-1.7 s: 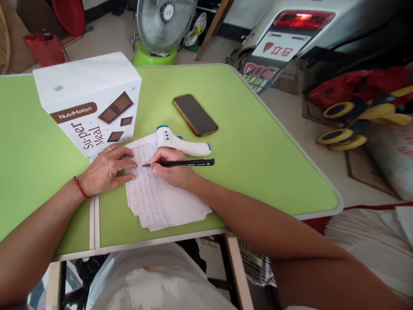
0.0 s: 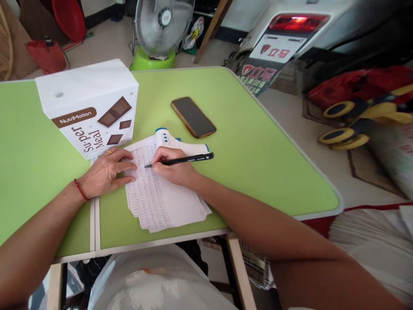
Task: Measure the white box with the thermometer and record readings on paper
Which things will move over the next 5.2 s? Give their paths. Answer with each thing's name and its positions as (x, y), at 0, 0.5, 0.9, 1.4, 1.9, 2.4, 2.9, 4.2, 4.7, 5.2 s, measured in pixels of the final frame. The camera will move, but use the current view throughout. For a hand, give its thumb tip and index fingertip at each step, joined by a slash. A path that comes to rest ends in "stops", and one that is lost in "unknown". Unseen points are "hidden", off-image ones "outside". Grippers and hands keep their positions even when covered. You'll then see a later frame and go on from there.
white NutriMotion box: (90, 108) (90, 108) (90, 108) (85, 116) (106, 116) (116, 122) (116, 122) (117, 122) (116, 120) (96, 111)
white and blue infrared thermometer: (177, 144) (177, 144) (177, 144) (169, 146) (161, 155) (145, 172) (145, 174) (145, 173) (146, 172) (163, 145)
black pen: (179, 160) (170, 175) (163, 178) stops
left hand: (135, 178)/(136, 170) (105, 144)/(30, 102) unknown
right hand: (154, 166)/(156, 167) (151, 167)/(144, 171) (158, 163)/(150, 166) (181, 153)/(179, 145) (150, 177)/(153, 160) (134, 182)/(138, 178) (132, 181)/(137, 181) (131, 181)/(137, 181) (131, 182)/(136, 180) (162, 157)/(162, 150)

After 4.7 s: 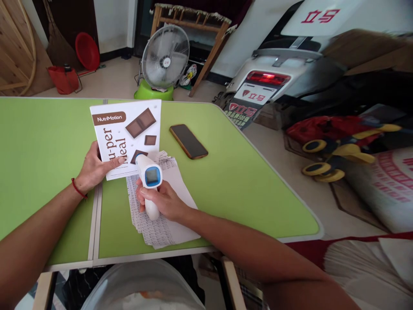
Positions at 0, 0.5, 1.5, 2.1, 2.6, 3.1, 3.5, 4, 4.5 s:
white NutriMotion box: (127, 137) (111, 128) (110, 124) stops
white and blue infrared thermometer: (150, 183) (164, 161) (175, 162) stops
black pen: (164, 191) (164, 191) (166, 189) (179, 179) (178, 177) stops
left hand: (124, 162)/(112, 144) (111, 153)/(95, 130) (123, 166)/(98, 139) (140, 178)/(139, 167) (140, 184)/(139, 176) stops
right hand: (135, 191)/(139, 190) (163, 173)/(163, 166) (158, 180)/(148, 173) (162, 169)/(157, 173) (153, 173)/(152, 172) (152, 174)/(151, 176) stops

